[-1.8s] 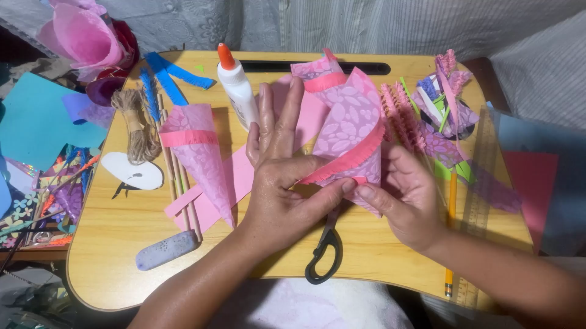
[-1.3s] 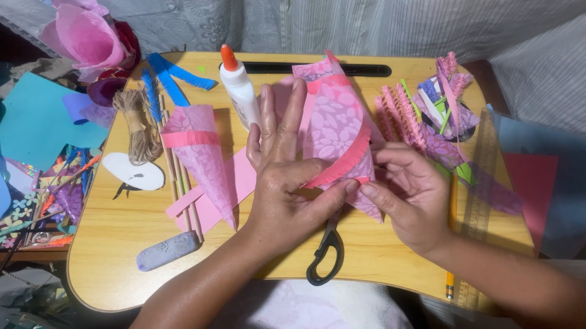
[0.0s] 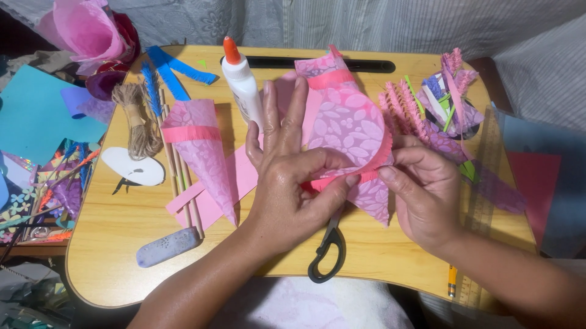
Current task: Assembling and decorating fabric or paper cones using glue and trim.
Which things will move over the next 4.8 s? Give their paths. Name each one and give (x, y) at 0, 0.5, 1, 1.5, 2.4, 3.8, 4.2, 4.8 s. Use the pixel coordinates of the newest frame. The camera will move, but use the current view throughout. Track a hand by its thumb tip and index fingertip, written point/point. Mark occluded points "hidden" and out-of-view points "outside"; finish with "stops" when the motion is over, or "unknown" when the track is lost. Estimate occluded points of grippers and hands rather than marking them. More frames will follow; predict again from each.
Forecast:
pink floral paper cone with fringed trim: (353, 154) (353, 155) (353, 155) (351, 155) (382, 127) (376, 128) (357, 143) (348, 141)
left hand: (346, 184)/(351, 176) (344, 186)/(353, 178) (345, 184)/(354, 178) (344, 187)/(355, 179) (348, 171)/(337, 178) (338, 166)/(325, 152) (370, 185)/(355, 159) (356, 174)/(351, 176)
right hand: (381, 171)/(389, 164) (383, 171)/(385, 162) (383, 171)/(385, 161) (382, 171)/(384, 161) (407, 147)/(408, 126) (403, 152)/(405, 139) (388, 164)/(392, 153) (384, 167)/(378, 136)

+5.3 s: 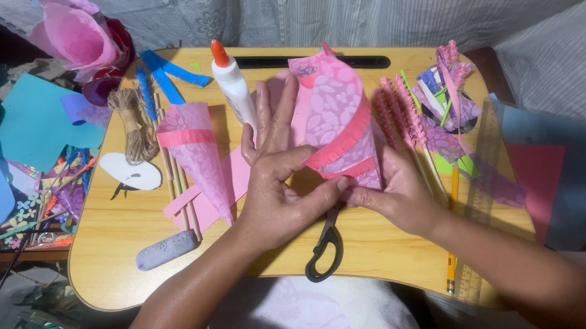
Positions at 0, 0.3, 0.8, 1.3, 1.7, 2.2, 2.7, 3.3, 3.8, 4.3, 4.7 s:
pink floral paper cone with fringed trim: (344, 131) (343, 133) (337, 135) (335, 142) (337, 140) (339, 139) (363, 125) (356, 133) (367, 127) (370, 130) (374, 121)
left hand: (347, 181)/(334, 185) (354, 183)/(342, 176) (354, 183)/(346, 169) (352, 179)/(352, 170) (357, 190)/(354, 180) (354, 190)/(356, 181) (352, 190)/(344, 153) (340, 185)/(343, 183) (351, 199)/(309, 94) (374, 229)/(360, 115) (373, 229)/(381, 170)
right hand: (343, 196)/(343, 161) (337, 194)/(339, 163) (335, 198)/(336, 155) (358, 172)/(339, 136) (357, 167)/(346, 115) (363, 165)/(351, 117) (387, 156)/(365, 115) (385, 158)/(359, 137) (395, 149)/(360, 137) (394, 148)/(371, 115) (392, 149)/(379, 114)

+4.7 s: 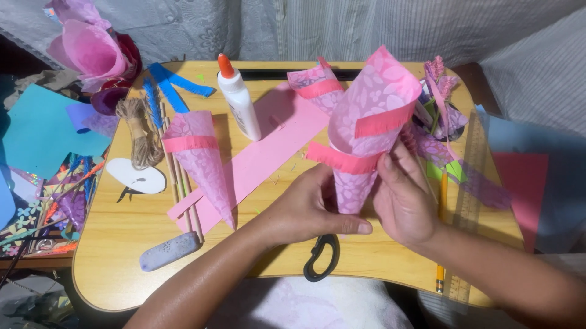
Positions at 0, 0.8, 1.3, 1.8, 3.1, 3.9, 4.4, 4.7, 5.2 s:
pink floral paper cone with fringed trim: (368, 128) (366, 171) (356, 175) (344, 175) (349, 167) (351, 166) (350, 164) (350, 163) (364, 149)
left hand: (368, 228)/(375, 174) (341, 226)/(360, 189) (343, 217)/(336, 177) (327, 163)/(314, 118) (341, 168)/(330, 169) (350, 170)/(339, 162) (352, 169)/(346, 155) (358, 178)/(347, 157) (344, 187)/(357, 174)
right hand: (384, 154)/(373, 122) (386, 202)/(414, 139) (386, 176)/(357, 168) (373, 160)/(342, 149) (374, 152)/(345, 140) (353, 182)/(341, 155) (352, 184)/(342, 161) (357, 186)/(347, 161) (358, 172)/(352, 165)

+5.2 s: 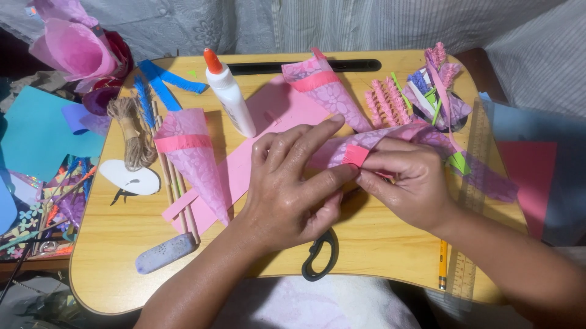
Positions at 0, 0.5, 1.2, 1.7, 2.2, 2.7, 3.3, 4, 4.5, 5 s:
pink floral paper cone with fringed trim: (359, 146) (358, 145) (352, 151) (371, 151) (370, 143) (368, 139) (391, 136) (396, 120) (378, 127) (374, 131)
white Elmer's glue bottle with orange cap: (229, 97) (229, 97) (229, 97) (229, 97) (229, 97) (229, 97) (224, 91) (220, 95) (241, 115) (254, 130)
left hand: (338, 187)/(351, 173) (341, 187)/(356, 167) (333, 183)/(336, 187) (202, 123)/(191, 115) (314, 182)/(271, 119) (257, 101)/(186, 72) (245, 117)/(220, 91) (224, 111)/(193, 83) (248, 115)/(243, 104) (278, 137)/(269, 121)
right hand: (354, 170)/(347, 163) (354, 174)/(346, 166) (357, 174)/(358, 180) (371, 171)/(366, 169) (372, 176)/(371, 171) (369, 160)/(370, 167) (374, 152)/(378, 151) (374, 142)/(375, 130) (363, 133)/(364, 132) (345, 141)/(354, 140)

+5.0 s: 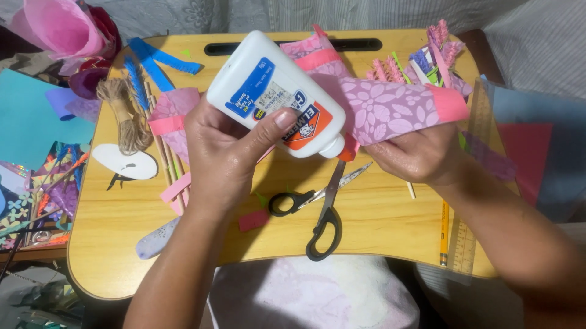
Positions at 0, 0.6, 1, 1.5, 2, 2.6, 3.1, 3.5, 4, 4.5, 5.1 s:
pink floral paper cone with fringed trim: (386, 110) (382, 112) (382, 114) (376, 102) (387, 92) (386, 96) (384, 97) (383, 97) (384, 111) (456, 46) (583, 2)
white Elmer's glue bottle with orange cap: (279, 99) (281, 104) (281, 104) (222, 83) (206, 50) (263, 66) (221, 78) (221, 86) (223, 91) stops
left hand: (290, 116)/(279, 99) (293, 120)/(280, 102) (295, 120)/(280, 101) (210, 72)/(187, 53) (186, 75)/(197, 70) (255, 102)/(244, 78) (242, 95)/(216, 66) (242, 87)/(194, 55) (362, 171)/(330, 92) (277, 101)/(268, 111) (331, 103)/(351, 101)
right hand: (356, 121)/(365, 120) (351, 130)/(355, 126) (346, 131)/(354, 125) (378, 114)/(374, 119) (378, 113)/(380, 127) (378, 113)/(380, 127) (374, 119)/(382, 132) (393, 112)/(386, 122) (381, 132)/(383, 141) (456, 75)/(459, 94) (548, 30)/(543, 18)

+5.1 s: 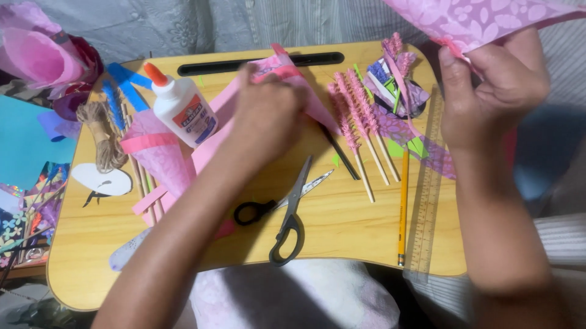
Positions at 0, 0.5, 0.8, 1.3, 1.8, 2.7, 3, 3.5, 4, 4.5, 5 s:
pink floral paper cone with fringed trim: (476, 18) (464, 18) (386, 65) (327, 132) (315, 138) (315, 142) (315, 144) (319, 141) (312, 128) (314, 117) (322, 107)
left hand: (290, 114)/(310, 111) (390, 133)/(386, 138) (275, 111)/(265, 100) (309, 175)/(275, 111) (317, 179)/(272, 107) (313, 176)/(271, 103) (314, 176)/(274, 102) (293, 201)/(283, 124) (295, 172)/(290, 139) (278, 163)/(280, 123) (289, 154)/(275, 116)
right hand: (450, 44)/(451, 32) (442, 47)/(440, 43) (378, 102)/(379, 98) (327, 157)/(330, 159) (317, 176)/(317, 165) (315, 177)/(319, 174) (314, 176)/(326, 176) (323, 170)/(323, 161) (319, 157)/(324, 149) (327, 149)/(334, 143) (334, 140)/(338, 135)

